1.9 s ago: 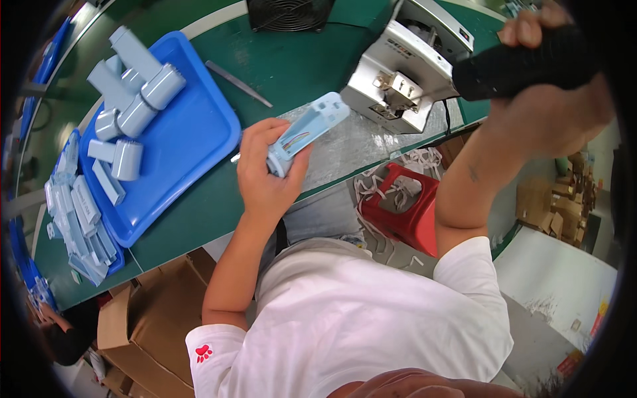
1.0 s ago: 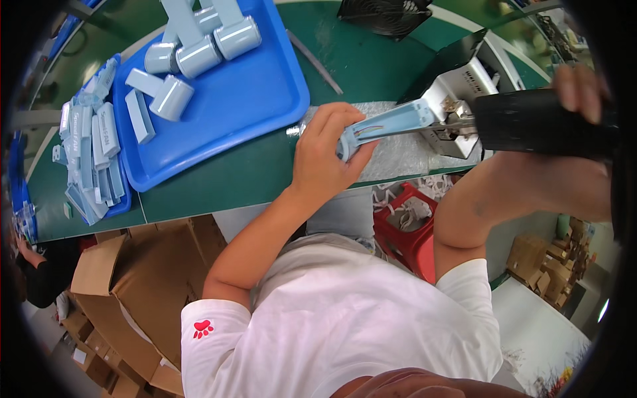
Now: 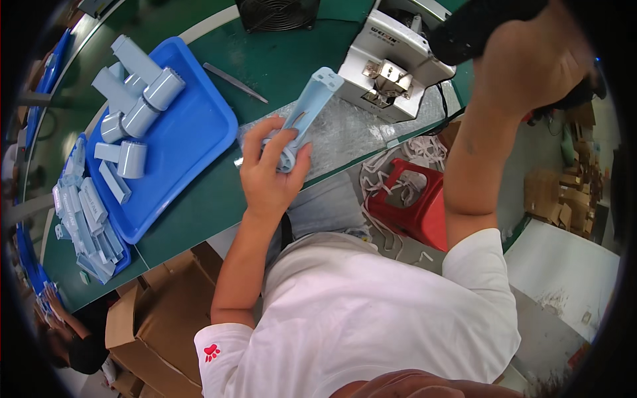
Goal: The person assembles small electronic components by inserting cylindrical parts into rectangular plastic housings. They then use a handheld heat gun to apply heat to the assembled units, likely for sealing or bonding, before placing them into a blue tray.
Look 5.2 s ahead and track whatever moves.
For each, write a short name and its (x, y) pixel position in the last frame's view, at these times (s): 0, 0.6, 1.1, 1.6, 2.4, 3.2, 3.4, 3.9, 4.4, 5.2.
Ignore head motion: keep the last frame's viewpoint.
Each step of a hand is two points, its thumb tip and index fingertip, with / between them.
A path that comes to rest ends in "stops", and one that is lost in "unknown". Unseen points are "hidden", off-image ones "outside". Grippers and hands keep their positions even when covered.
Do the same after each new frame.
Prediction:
black electric screwdriver: (483, 25) (450, 24) (422, 32) (432, 45) (519, 61) (494, 34) (486, 27) (470, 39) (423, 31) (534, 74)
light blue plastic housing: (302, 117) (312, 119) (311, 125) (316, 129) outside hidden hidden hidden hidden hidden
light blue plastic housing: (155, 79) (155, 79) (155, 79) (155, 79) (155, 79) (178, 57) (182, 63) (311, 121) (307, 123) (291, 112)
left hand: (306, 146)/(294, 132) (312, 148)/(296, 137) (310, 150)/(291, 140) (312, 151)/(294, 143) outside (192, 63)/(165, 58) (193, 71)/(169, 67) (317, 131)/(294, 117) (319, 134)/(294, 118) (301, 127)/(279, 110)

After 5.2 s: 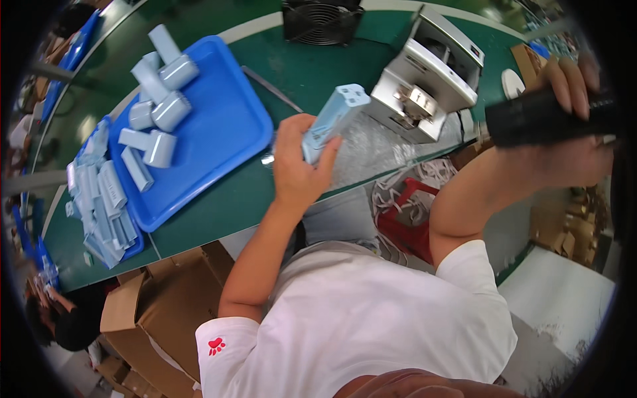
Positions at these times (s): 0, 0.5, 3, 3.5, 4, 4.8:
black electric screwdriver: (547, 115) (521, 75) hidden hidden (485, 90) (519, 75)
light blue plastic housing: (328, 124) (324, 127) (355, 132) (359, 134) (361, 139) (338, 126)
left hand: (334, 139)/(316, 121) (333, 141)/(315, 126) (346, 146)/(326, 128) (349, 148)/(330, 130) (347, 149)/(329, 132) (333, 148)/(325, 134)

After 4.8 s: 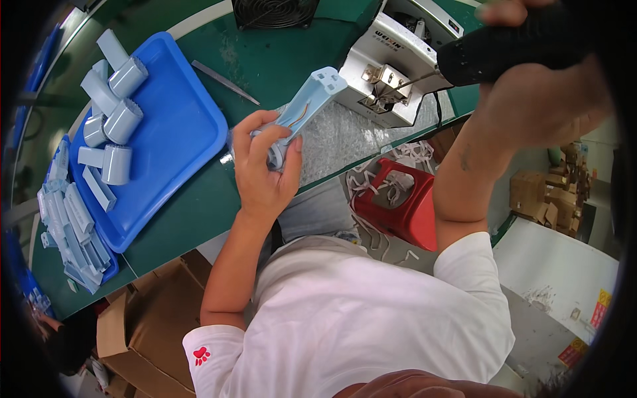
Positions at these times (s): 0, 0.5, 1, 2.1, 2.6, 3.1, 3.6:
black electric screwdriver: (508, 47) (521, 84) (453, 24) (567, 87) (543, 49) (525, 36) (505, 65)
light blue plastic housing: (299, 114) (307, 113) (315, 115) outside outside outside hidden
light blue plastic housing: (113, 109) (113, 109) (113, 109) (113, 109) (117, 100) (189, 111) (301, 122)
left hand: (294, 140)/(283, 126) (310, 140)/(295, 125) (311, 144)/(287, 130) (201, 7)/(167, 18) (137, 102)/(110, 110) (228, 130)/(174, 105) (306, 140)/(290, 120)

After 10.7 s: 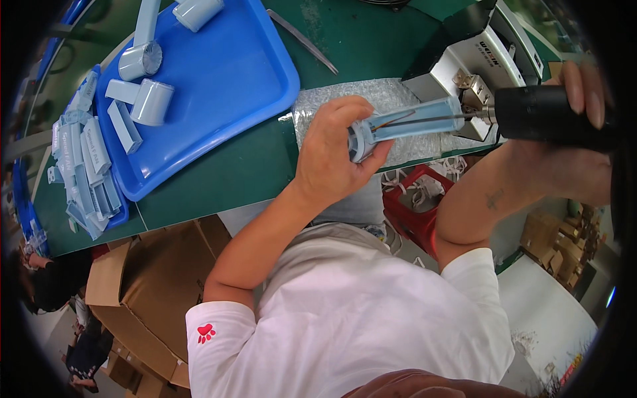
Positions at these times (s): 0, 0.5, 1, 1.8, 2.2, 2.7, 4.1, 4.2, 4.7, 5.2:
black electric screwdriver: hidden hidden (595, 150) hidden (602, 122) (584, 118) (557, 132) (558, 123) hidden (607, 133)
light blue plastic housing: (396, 126) (351, 75) outside hidden hidden hidden hidden hidden hidden hidden
light blue plastic housing: (197, 10) (197, 10) outside (316, 62) (374, 97) (387, 110) (394, 121) (379, 111) (372, 106) (379, 108)
left hand: (384, 142)/(368, 110) (330, 110)/(318, 57) outside (349, 98)/(320, 62) (380, 121)/(366, 99) (389, 135)/(378, 110) (387, 138)/(379, 113) (383, 134)/(375, 108) (382, 131)/(369, 109) (384, 132)/(374, 117)

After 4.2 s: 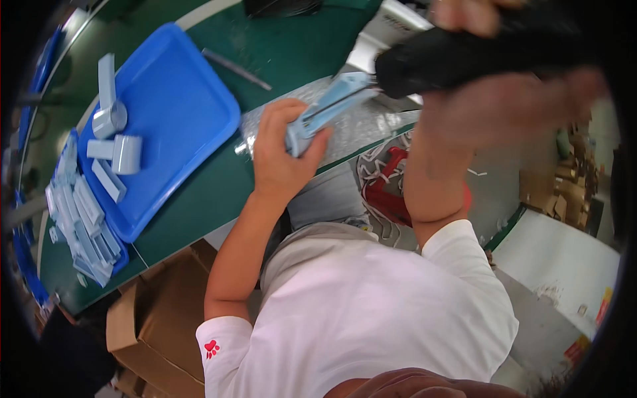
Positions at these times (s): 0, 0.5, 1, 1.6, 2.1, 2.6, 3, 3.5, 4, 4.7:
black electric screwdriver: (468, 58) (539, 47) (520, 36) (504, 38) (485, 40) (466, 55) (552, 55) (524, 40) (509, 63) hidden
light blue plastic housing: (323, 111) (322, 109) (324, 111) (326, 115) (329, 115) (334, 115) (332, 112) (336, 117) stops
left hand: (325, 131)/(308, 111) (323, 129)/(302, 114) (324, 129)/(308, 119) (329, 132)/(308, 123) (329, 131)/(307, 124) (337, 133)/(323, 122) (326, 133)/(318, 121) (331, 138)/(322, 125) (330, 135)/(313, 125) (331, 138)/(314, 129)

